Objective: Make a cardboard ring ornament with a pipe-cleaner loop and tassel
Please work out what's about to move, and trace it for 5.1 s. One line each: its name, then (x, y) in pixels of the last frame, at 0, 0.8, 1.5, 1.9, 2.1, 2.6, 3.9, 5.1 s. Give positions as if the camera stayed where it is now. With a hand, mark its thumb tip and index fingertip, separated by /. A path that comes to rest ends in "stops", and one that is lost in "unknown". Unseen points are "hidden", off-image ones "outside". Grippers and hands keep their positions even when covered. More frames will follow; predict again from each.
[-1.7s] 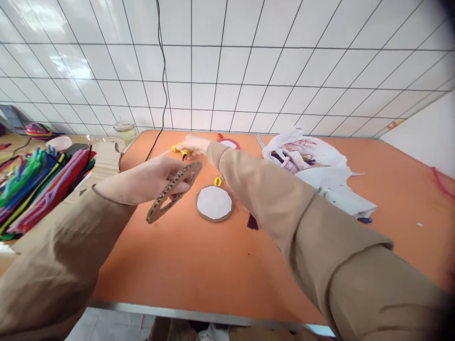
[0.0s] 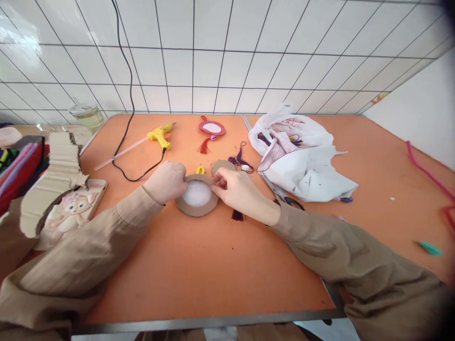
brown cardboard ring: (197, 195) (197, 196) (195, 196) (195, 196) (195, 196) (195, 196) (205, 191) (226, 182)
white-faced cardboard disc with yellow loop: (197, 194) (197, 194) (197, 194) (197, 194) (197, 194) (197, 194) (205, 191) (227, 183)
left hand: (181, 182)/(181, 185) (182, 183)/(180, 186) (182, 183)/(180, 185) (181, 183)/(184, 182) (180, 183)/(184, 181) (182, 184)/(183, 181) (196, 181)/(192, 174) (226, 175)/(223, 177)
right hand: (213, 186)/(216, 185) (213, 188)/(213, 187) (209, 190)/(213, 192) (208, 189)/(215, 193) (208, 188)/(214, 192) (209, 186)/(214, 192) (209, 177)/(209, 179) (226, 171)/(240, 176)

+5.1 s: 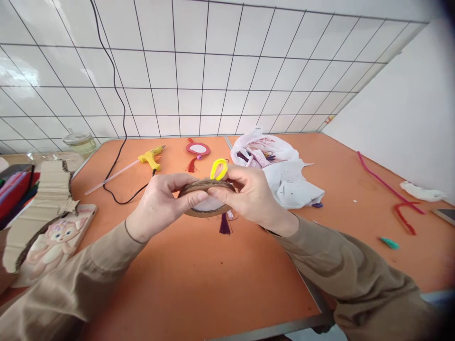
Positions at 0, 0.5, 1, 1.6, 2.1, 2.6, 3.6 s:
brown cardboard ring: (207, 198) (200, 192) (203, 193) (206, 195) (209, 188) (209, 192) (211, 188)
white-faced cardboard disc with yellow loop: (208, 199) (200, 192) (203, 194) (206, 195) (209, 188) stops
right hand: (205, 189)/(218, 192) (210, 170)/(230, 186) (213, 172)/(229, 188) (209, 179)/(213, 187) (217, 166)/(222, 180) (216, 166)/(233, 182) (207, 187)/(212, 182)

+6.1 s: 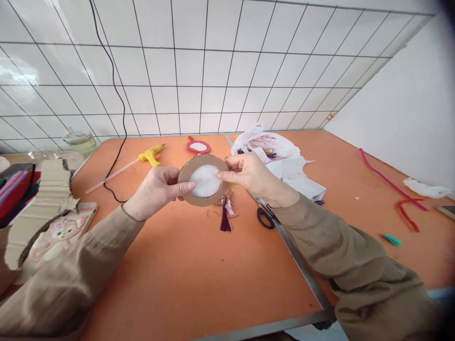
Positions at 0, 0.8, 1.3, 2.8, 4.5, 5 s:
brown cardboard ring: (204, 181) (205, 193) (202, 196) (190, 201) (190, 254) (187, 240)
white-faced cardboard disc with yellow loop: (205, 181) (205, 192) (202, 196) (188, 203) (191, 239) (187, 230)
yellow hot glue gun: (151, 155) (151, 155) (151, 155) (151, 155) (150, 154) (159, 109)
left hand: (198, 183)/(187, 190) (193, 166)/(198, 186) (186, 188)/(187, 179) (169, 196)/(166, 195) (168, 248)/(181, 231) (161, 240)/(178, 223)
right hand: (212, 176)/(221, 179) (210, 174)/(200, 174) (214, 179)/(204, 168) (200, 208)/(194, 192) (142, 172)/(146, 160) (161, 116)/(162, 121)

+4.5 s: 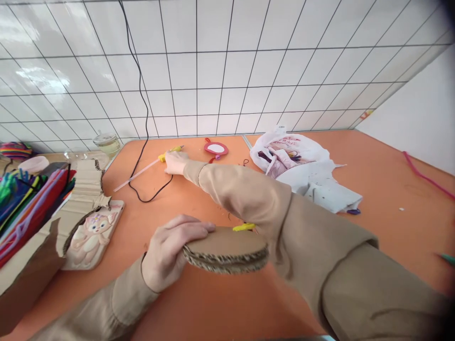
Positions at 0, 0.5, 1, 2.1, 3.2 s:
brown cardboard ring: (226, 260) (219, 244) (222, 238) (201, 240) (202, 248)
white-faced cardboard disc with yellow loop: (226, 244) (219, 234) (222, 239) (201, 239) (202, 247)
yellow hot glue gun: (169, 155) (183, 112) (271, 100) (238, 171) (235, 179)
left hand: (202, 251)/(215, 235) (195, 242)/(209, 226) (208, 238)/(203, 238) (197, 223)/(196, 219) (197, 225)/(194, 219)
right hand: (162, 172)/(166, 161) (185, 119)/(187, 124) (263, 121)/(257, 133) (235, 192)/(243, 193) (238, 197)/(242, 199)

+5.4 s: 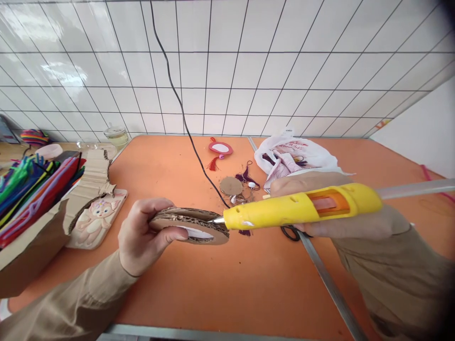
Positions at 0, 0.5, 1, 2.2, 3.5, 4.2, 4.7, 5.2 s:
brown cardboard ring: (190, 229) (189, 234) (186, 233) (191, 244) (186, 243) (186, 214) (201, 222) (203, 227)
white-faced cardboard disc with yellow loop: (192, 227) (189, 226) (186, 226) (192, 232) (188, 230) (186, 216) (201, 222) (203, 227)
yellow hot glue gun: hidden (316, 231) (295, 243) (305, 268) (318, 267) (253, 197) (228, 170) (220, 179)
left hand: (186, 231)/(168, 211) (192, 237)/(179, 225) (187, 233)/(180, 228) (178, 226)/(183, 234) (182, 230)/(174, 239) (183, 205)/(171, 196) (200, 207)/(188, 201) (202, 210)/(192, 206)

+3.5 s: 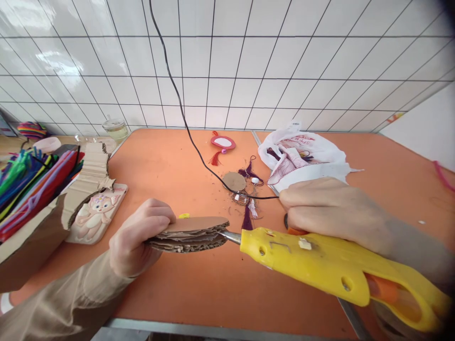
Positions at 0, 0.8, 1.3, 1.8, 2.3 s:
brown cardboard ring: (188, 242) (188, 211) (204, 219) (205, 224) (210, 227)
white-faced cardboard disc with yellow loop: (190, 228) (188, 213) (204, 219) (205, 224) (209, 226)
yellow hot glue gun: (334, 270) (261, 194) (233, 164) (224, 174) (228, 173)
left hand: (184, 229)/(176, 238) (184, 201)/(171, 191) (202, 203)/(190, 197) (205, 207)/(193, 202) (210, 210)/(197, 200)

